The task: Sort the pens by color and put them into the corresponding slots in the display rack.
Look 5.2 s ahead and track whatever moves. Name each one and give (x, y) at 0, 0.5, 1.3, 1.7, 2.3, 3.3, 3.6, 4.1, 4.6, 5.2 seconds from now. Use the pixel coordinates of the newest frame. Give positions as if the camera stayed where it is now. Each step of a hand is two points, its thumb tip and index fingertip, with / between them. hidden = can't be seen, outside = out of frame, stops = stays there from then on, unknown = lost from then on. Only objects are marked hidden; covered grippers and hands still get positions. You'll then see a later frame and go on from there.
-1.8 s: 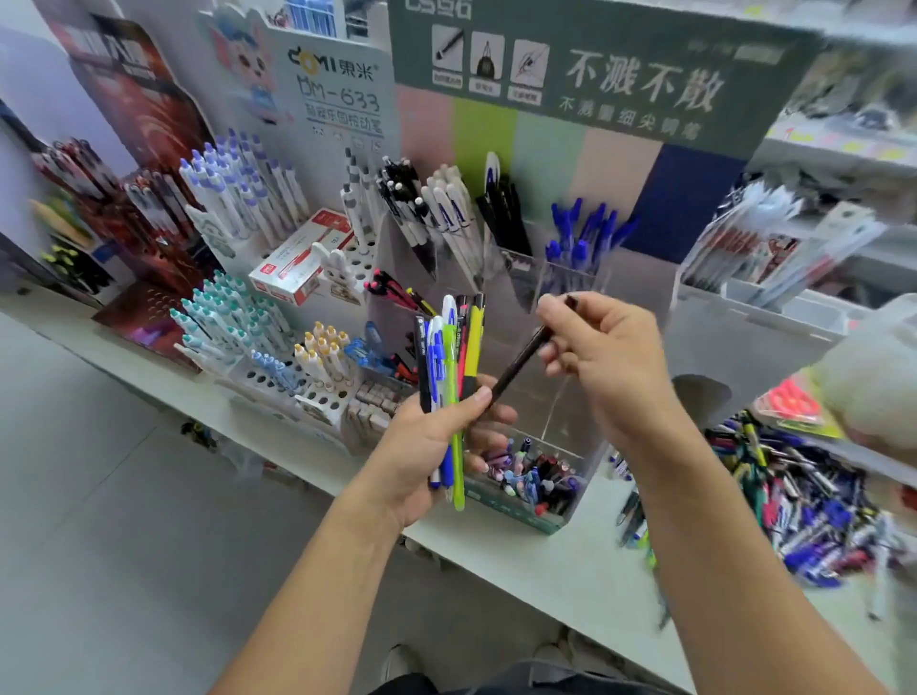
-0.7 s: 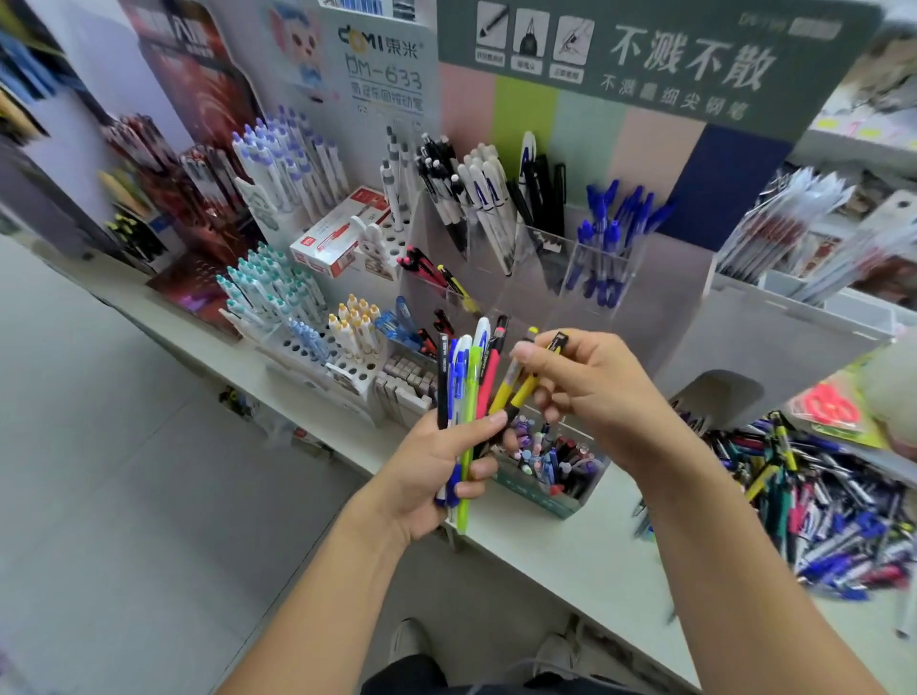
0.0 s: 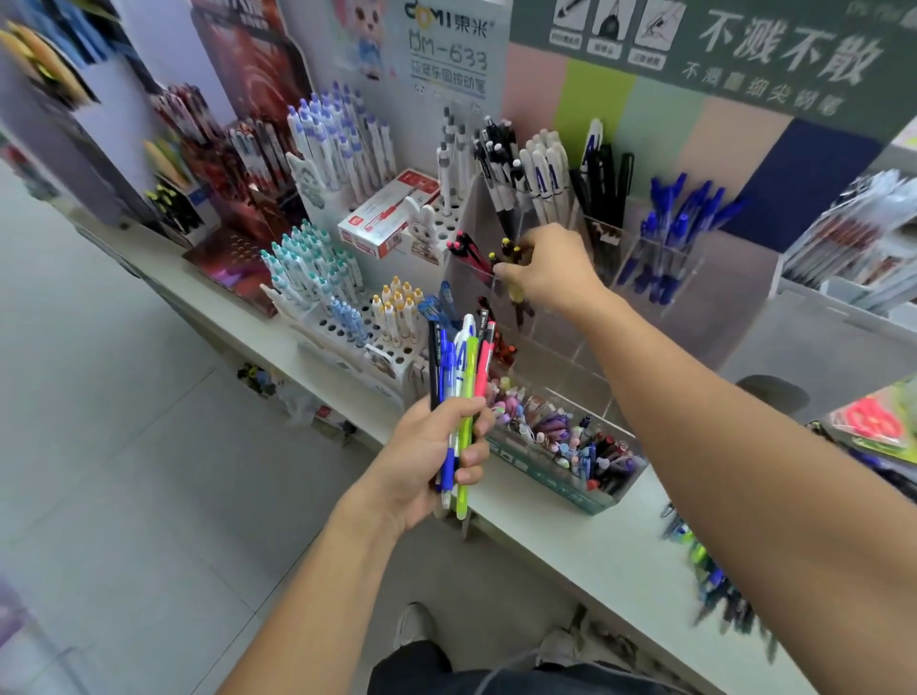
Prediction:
bunch of assorted pens: (457, 401) (512, 401) (459, 382) (469, 382) (449, 407) (486, 408) (513, 408) (538, 382) (512, 386) (512, 381)
lime green pen: (467, 423) (560, 422) (661, 336) (598, 360) (540, 367) (589, 337) stops
pair of black pens: (434, 367) (501, 372) (437, 369) (450, 369) (420, 392) (485, 387) (526, 383) (645, 378) (791, 130) (623, 194)
clear blue pens: (447, 413) (513, 395) (454, 375) (463, 378) (448, 426) (483, 429) (504, 436) (539, 397) (498, 399) (497, 402)
pink and black pen: (483, 368) (481, 366) (477, 363) (487, 370) (474, 385) (530, 405) (559, 404) (546, 383) (533, 363) (535, 369)
left hand: (490, 398)/(490, 396) (554, 404)/(552, 410) (499, 374)/(490, 402) (507, 391)/(514, 393) (484, 400)/(489, 415) (527, 407)/(526, 415) (561, 427)/(553, 426) (558, 407)/(549, 405) (550, 397)/(543, 395) (547, 387)/(546, 390)
right hand: (500, 264)/(524, 270) (549, 370)/(550, 376) (687, 298)/(688, 296) (590, 340)/(584, 322) (526, 346)/(528, 367) (539, 375)/(522, 365) (571, 367)/(560, 363) (609, 314)/(607, 328) (851, 77)/(855, 94) (608, 167)/(648, 138)

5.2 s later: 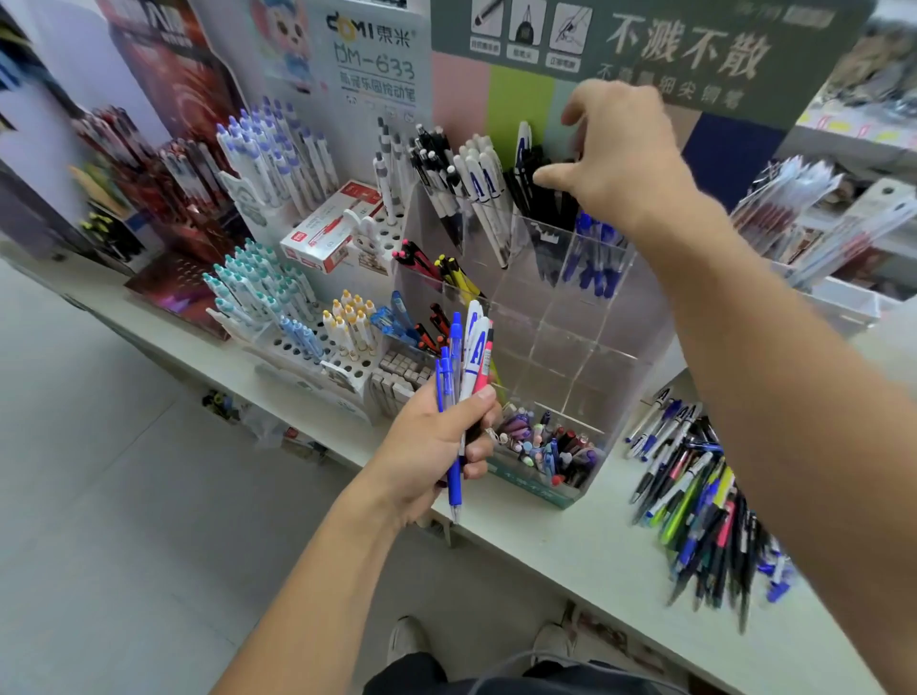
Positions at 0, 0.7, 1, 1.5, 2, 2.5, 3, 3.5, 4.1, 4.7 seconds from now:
bunch of assorted pens: (461, 387) (521, 374) (522, 371) (525, 358) (492, 330) (499, 340) (502, 320) (515, 322) hidden hidden
clear blue pens: (450, 408) (508, 381) (530, 373) (536, 362) (688, 171) (626, 216) (622, 228) stops
pair of white pens with blue clips: (473, 358) (525, 356) (515, 348) (520, 341) (486, 324) (496, 332) (510, 317) (522, 321) (557, 123) (493, 193)
pink and black pen: (483, 373) hidden hidden hidden (499, 321) (505, 327) (479, 300) (488, 293) (429, 282) (418, 292)
left hand: (496, 390)/(495, 393) (554, 395)/(549, 379) (538, 406)/(535, 370) (570, 417)/(541, 354) (510, 334)/(521, 338) (527, 333)/(526, 355) (510, 325)/(520, 328) (525, 305)/(555, 333) (450, 284)/(479, 296) (422, 308)/(434, 292)
right hand: (537, 169)/(573, 138) (548, 353)/(542, 338) (547, 345)/(534, 339) (558, 326)/(544, 326) (724, 120)/(710, 119) (634, 191)/(634, 199) (592, 170)/(601, 179) (543, 266)/(539, 276) (583, 61)/(580, 85) (486, 140)/(510, 152)

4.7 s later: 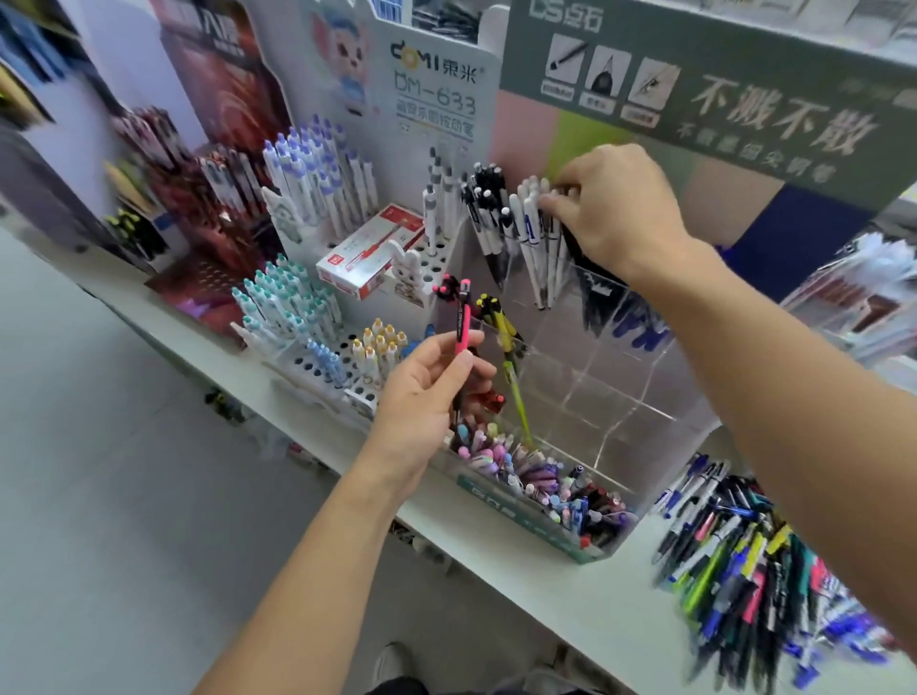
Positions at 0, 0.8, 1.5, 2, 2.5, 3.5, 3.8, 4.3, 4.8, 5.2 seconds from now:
pink and black pen: (463, 337) (464, 308) (490, 307) hidden hidden hidden hidden hidden hidden hidden
handful of mixed pens: hidden hidden (750, 505) (694, 507) (691, 530) (680, 525) (681, 528) (690, 536) (666, 538) (690, 562)
clear blue pen: hidden hidden hidden hidden hidden (677, 580) (687, 581) (699, 574) (685, 562) (708, 579)
teal and black pen: hidden hidden hidden hidden hidden hidden hidden hidden (682, 544) (693, 584)
left hand: (468, 355)/(481, 339) (421, 397)/(422, 384) (781, 583)/(772, 564) (736, 515)/(667, 464) (752, 532)/(679, 489) (702, 569)/(659, 517) (716, 564)/(661, 516) (718, 560)/(688, 558) (689, 544)/(674, 545) (718, 573)/(716, 578)
right hand: (548, 185)/(570, 199) (440, 287)/(457, 272) (798, 572)/(789, 567) (803, 519)/(852, 508) (805, 529)/(827, 518) (674, 624)/(714, 660) (720, 637)/(740, 681) (714, 632)/(728, 675) (714, 629)/(731, 675) (781, 614)/(782, 663)

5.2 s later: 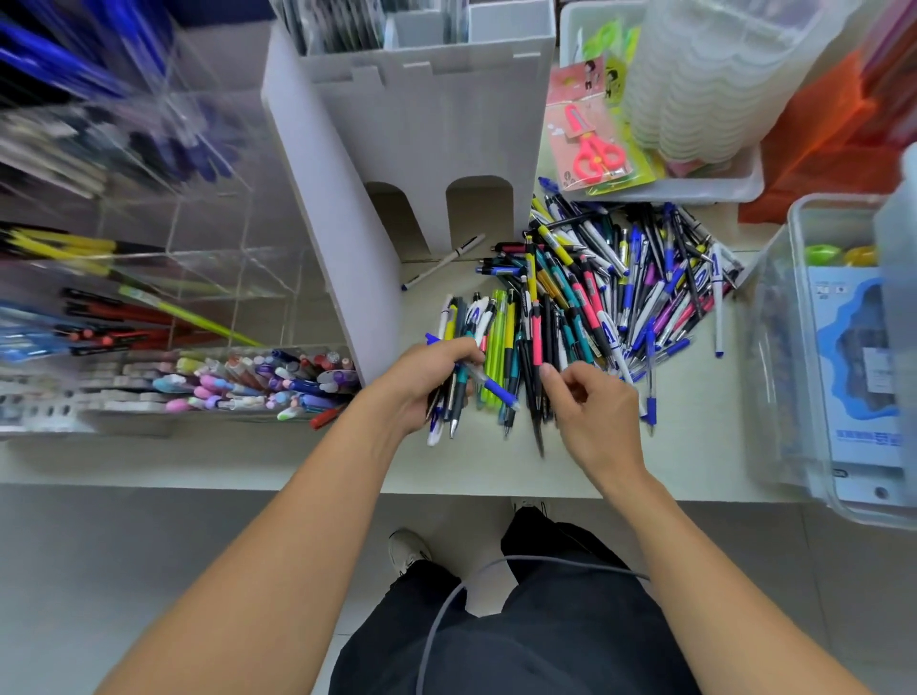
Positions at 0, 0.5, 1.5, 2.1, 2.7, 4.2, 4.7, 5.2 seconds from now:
handful of mixed pens: (453, 368) (402, 389) (99, 387) (62, 349) (72, 368) (64, 400) (66, 500) (46, 503)
clear blue pen: (474, 373) (395, 451) (71, 417) outside (88, 20) outside outside hidden
teal and black pen: (460, 387) (420, 366) (179, 386) (143, 362) (153, 372) (149, 370) (201, 232) (177, 226)
white pens with black grips: hidden hidden hidden outside outside hidden (23, 479) outside
white pens with blue clips: hidden hidden hidden hidden hidden (20, 355) (12, 466) (2, 484)
left hand: (483, 362)/(476, 369) (421, 426)/(413, 401) (110, 363)/(100, 381) (72, 320)/(56, 326) (73, 338)/(76, 334) (97, 401)/(73, 347) (73, 464)/(70, 461) (44, 467)/(50, 463)
right hand: (545, 364)/(559, 406) (401, 265)/(408, 248) (92, 463)/(149, 452) outside outside (4, 359)/(63, 381) (121, 189)/(100, 188) (85, 186)/(78, 178)

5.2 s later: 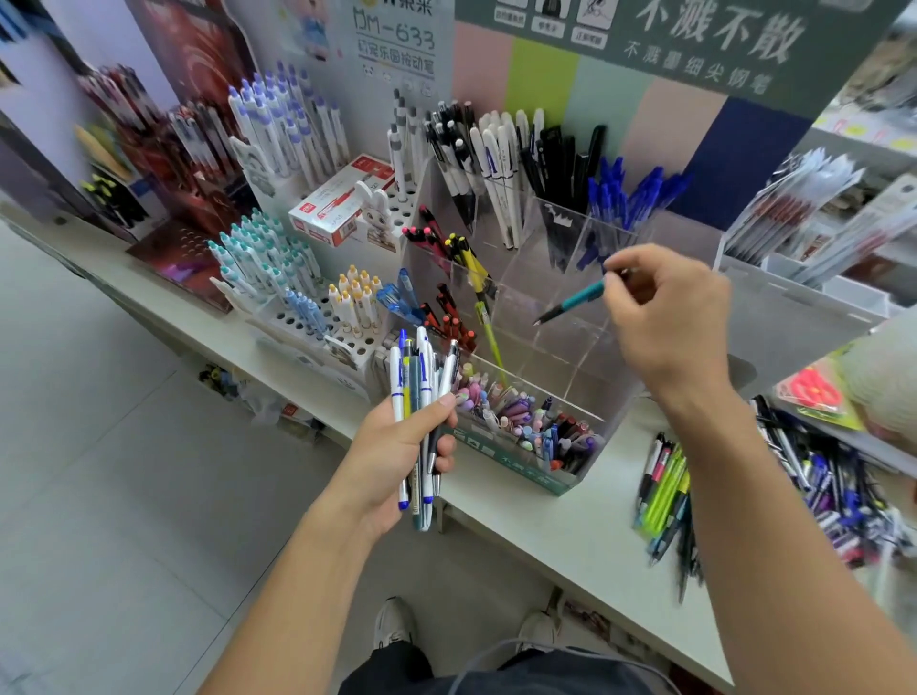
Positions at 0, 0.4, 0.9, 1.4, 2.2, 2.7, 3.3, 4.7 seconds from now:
handful of mixed pens: (421, 418) (424, 402) (425, 408) (466, 417) (418, 319) (398, 313) (467, 351) (480, 373)
teal and black pen: (580, 298) (561, 243) (542, 286) stops
white pens with black grips: (444, 390) (453, 372) (459, 386) (492, 411) (546, 57) (454, 145) stops
white pens with blue clips: (426, 394) (431, 386) (432, 386) (474, 396) (430, 298) (411, 293) (487, 333) (519, 388)
left hand: (455, 398)/(458, 398) (463, 384)/(468, 385) (465, 398)/(467, 388) (503, 410)/(505, 409) (456, 308)/(456, 299) (436, 297)/(439, 292) (501, 338)/(499, 345) (479, 405)/(472, 392)
right hand: (610, 270)/(602, 262) (575, 226)/(577, 213) (580, 259)/(579, 264) (490, 363)/(492, 384) (578, 23)/(569, 32) (455, 107)/(444, 90) (481, 302)/(488, 307) (502, 346)/(496, 347)

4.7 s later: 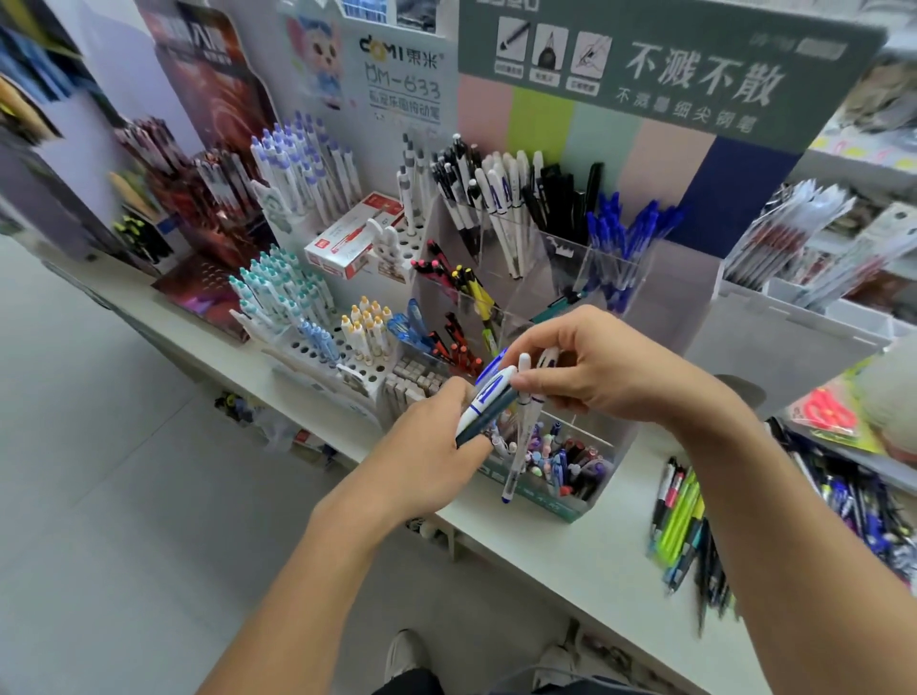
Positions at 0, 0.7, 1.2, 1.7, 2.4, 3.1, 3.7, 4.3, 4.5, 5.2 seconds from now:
handful of mixed pens: (487, 401) (483, 362) (419, 361) (429, 367) (466, 363) (497, 366) (512, 397) (516, 393) (502, 392) (475, 414)
white pens with blue clips: (524, 416) (519, 325) (530, 129) (518, 191) (513, 206) stops
black pen: hidden hidden (434, 324) (443, 331) (491, 317) (570, 194) (558, 203) stops
clear blue pen: hidden hidden (425, 299) (436, 308) (485, 300) (505, 310) (589, 329) (661, 182) (651, 224) (638, 251)
left hand: (486, 433)/(480, 419) (462, 378)/(457, 369) (444, 348)/(441, 355) (454, 355)/(452, 363) (505, 349)/(526, 339) (534, 333)/(532, 336) (566, 387)/(560, 391) (537, 350)/(571, 362) (524, 351)/(561, 364) (499, 363)/(532, 373)
right hand: (507, 376)/(502, 377) (546, 285)/(531, 291) (555, 63)/(559, 72) (531, 143)/(539, 143) (510, 251)/(522, 268) (571, 164)/(582, 175) (620, 287)/(611, 298) (670, 137)/(676, 110) (653, 184)/(655, 168) (637, 234)/(691, 211)

